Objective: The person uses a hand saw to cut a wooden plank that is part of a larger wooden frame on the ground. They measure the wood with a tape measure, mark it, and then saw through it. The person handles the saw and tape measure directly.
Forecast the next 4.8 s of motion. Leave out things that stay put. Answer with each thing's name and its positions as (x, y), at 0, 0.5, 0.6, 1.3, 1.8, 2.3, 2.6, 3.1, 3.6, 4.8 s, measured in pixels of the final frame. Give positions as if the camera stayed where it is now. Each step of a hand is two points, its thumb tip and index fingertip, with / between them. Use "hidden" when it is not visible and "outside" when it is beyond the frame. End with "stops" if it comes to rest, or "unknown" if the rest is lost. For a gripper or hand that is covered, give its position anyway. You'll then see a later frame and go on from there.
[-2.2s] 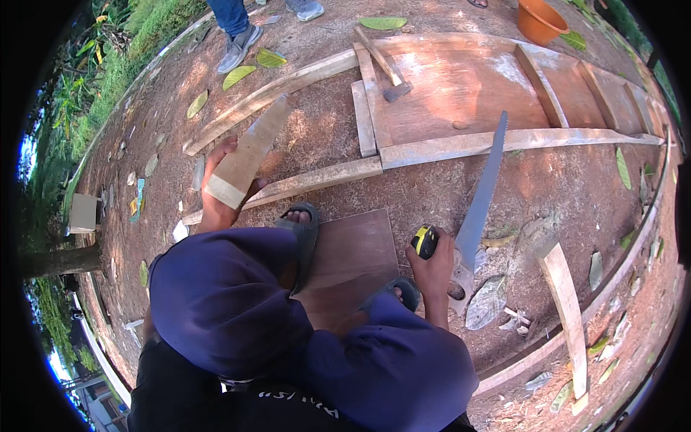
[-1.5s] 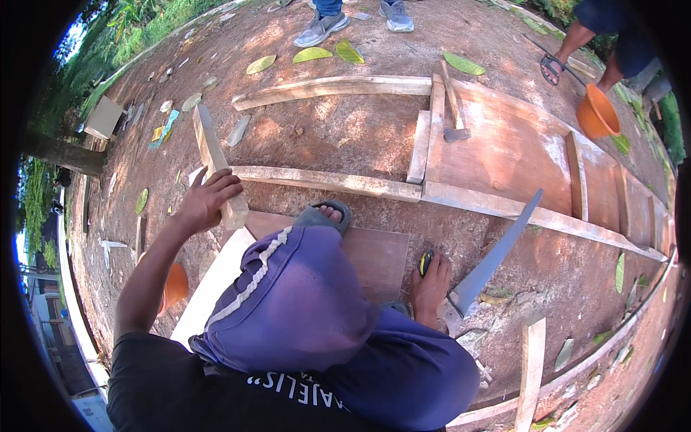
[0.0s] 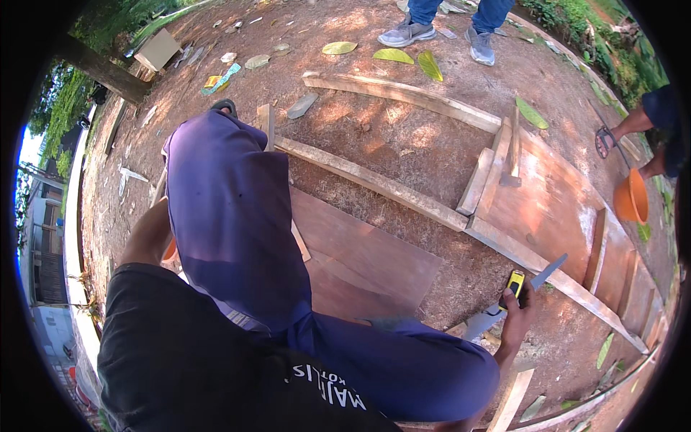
short wooden plank: (268, 135) (268, 135) (268, 135) (268, 135) (268, 135) (266, 156) (244, 163) (235, 146) (237, 151) (249, 136)
yellow and black tape measure: (514, 286) (446, 126) (400, 137) (373, 144) (380, 123) (379, 131) stops
curved wooden plank: (408, 94) (408, 94) (408, 94) (412, 99) (417, 95) (411, 90) (403, 89) (385, 80) stops
left hand: (191, 194)/(186, 185) (280, 88)/(280, 80) (308, 92)/(310, 78) (326, 87)/(339, 77) (337, 86)/(352, 75) (339, 85)/(356, 73) (343, 83)/(360, 71) (289, 107)/(302, 110) (280, 98)/(291, 99) (292, 114)/(311, 114)
right hand: (510, 291)/(522, 276) (429, 123)/(445, 118) (385, 137)/(402, 128) (359, 146)/(377, 138) (365, 124)/(386, 128) (232, 188)/(259, 203) (226, 185)/(236, 190) (228, 163)/(234, 169) (243, 179)/(248, 190) (235, 157)/(249, 165)

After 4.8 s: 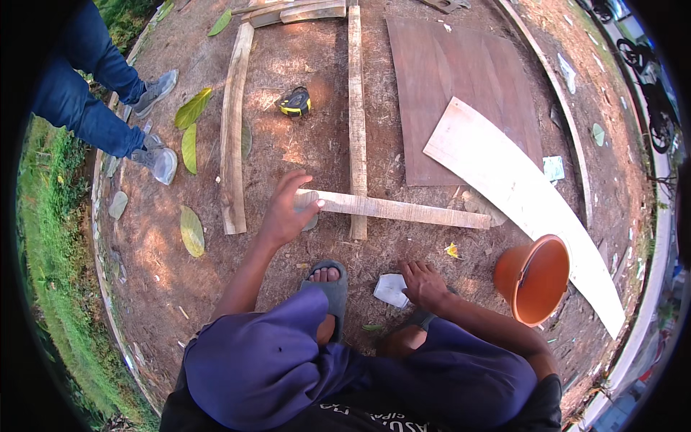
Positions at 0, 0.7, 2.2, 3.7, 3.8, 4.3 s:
yellow and black tape measure: (295, 103) (287, 104) (405, 232) (439, 258) stops
small white plastic container: (392, 289) (474, 310) hidden (478, 333) stops
left hand: (320, 203)/(309, 178) (283, 118)/(271, 109) (395, 220)/(392, 220) (318, 164)/(316, 165) stops
right hand: (404, 292)/(403, 265) (485, 309)/(488, 290) (388, 250)/(395, 217) (435, 271)/(434, 246) stops

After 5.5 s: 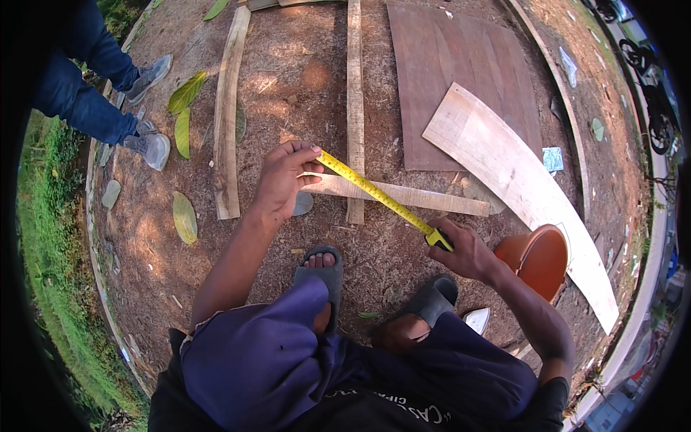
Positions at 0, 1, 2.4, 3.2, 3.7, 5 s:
short wooden plank: (395, 194) (395, 194) (395, 194) (395, 194) (394, 194) (401, 224)
left hand: (316, 148)/(314, 150) (315, 150)/(315, 152) (319, 154)/(319, 156) (323, 154)/(324, 156) (320, 174)/(308, 149) (314, 259)/(318, 233)
right hand: (428, 252)/(433, 227) (429, 251)/(432, 229) (426, 251)/(429, 227) (428, 250)/(430, 224) (430, 252)/(439, 228) (433, 242)/(447, 227)

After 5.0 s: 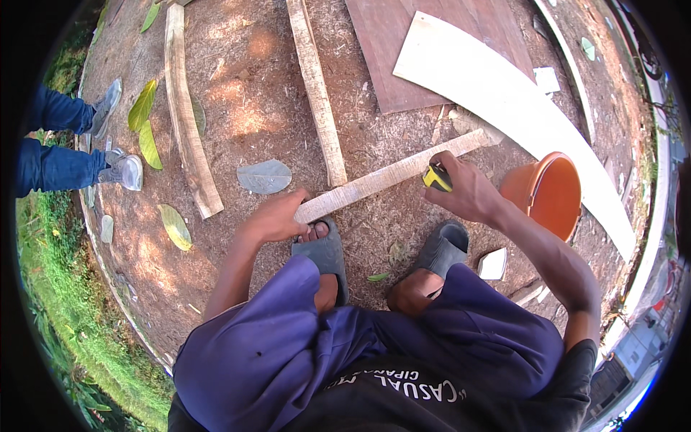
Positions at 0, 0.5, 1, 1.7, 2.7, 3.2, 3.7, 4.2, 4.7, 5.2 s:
yellow and black tape measure: (437, 178) (429, 192) (395, 229) (405, 269) (404, 257) (404, 257) (418, 219) (431, 195) (456, 184) (517, 171)
curved wooden plank with dark grain: (315, 84) (315, 84) (315, 84) (315, 84) (315, 84) (315, 84) (315, 84) (315, 84) (344, 43) (407, 47)
left hand: (307, 233)/(305, 204) (316, 219)/(312, 190) (384, 223)/(384, 224) (362, 176)/(358, 169) (363, 188)/(364, 174) (361, 193)/(364, 174) (314, 137)/(345, 126) (321, 131)/(334, 124) (341, 113)/(373, 84) (391, 125)/(350, 40)
right hand: (428, 190)/(442, 169) (418, 207)/(428, 179) (383, 243)/(396, 211) (388, 249)/(393, 243) (390, 231)/(392, 247) (389, 232)/(391, 247) (401, 209)/(415, 200) (418, 181)/(422, 180) (426, 204)/(440, 136) (494, 189)/(547, 143)

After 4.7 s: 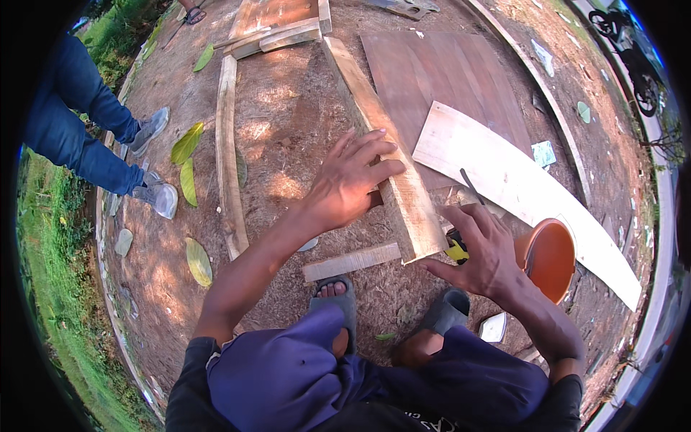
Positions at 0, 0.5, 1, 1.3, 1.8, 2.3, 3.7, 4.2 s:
short wooden plank: (383, 254) (383, 254) (383, 254) (383, 254) (383, 254) (383, 254) (372, 185) (360, 177)
yellow and black tape measure: (457, 247) (504, 235) (546, 221) (534, 223) (527, 241) (571, 230) (424, 204) (441, 231)
curved wooden plank with dark grain: (380, 135) (424, 147) (468, 96) (476, 112) (476, 118) (406, 135) (240, 178) (291, 226)
left hand: (372, 189)/(398, 170) (411, 202)/(388, 138) (402, 190)/(392, 147) (399, 194)/(391, 150) (431, 131)/(424, 67) (443, 157)/(477, 124) (246, 204)/(228, 159) (298, 241)/(311, 205)
right hand: (433, 264)/(445, 211) (482, 245)/(514, 207) (572, 189)/(555, 184) (556, 194)/(553, 178) (522, 211)/(539, 181) (575, 217)/(580, 200) (406, 213)/(413, 209) (437, 213)/(432, 216)

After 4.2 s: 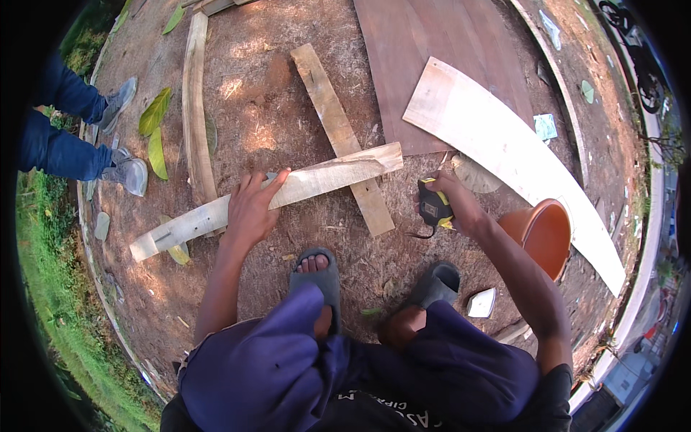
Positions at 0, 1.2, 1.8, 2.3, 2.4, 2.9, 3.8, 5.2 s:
yellow and black tape measure: (434, 203) (378, 220) (349, 178) (342, 176) (342, 175) (343, 171) (352, 166) (329, 174)
curved wooden plank with dark grain: (265, 197) (280, 190) (293, 185) (296, 181) (298, 180) (312, 178) (362, 192) (362, 192)
left hand: (275, 210)/(288, 170) (375, 241)/(384, 201) (353, 189)/(353, 161) (350, 185)/(344, 160) (352, 182)/(343, 159) (344, 185)/(342, 160) (345, 179)/(361, 161) (377, 155)/(370, 149)
right hand: (431, 183)/(425, 184) (398, 210)/(399, 218) (408, 154)/(412, 162) (404, 157)/(411, 163) (403, 162)/(414, 166) (372, 181)/(373, 175) (410, 153)/(409, 154) (398, 155)/(400, 161)

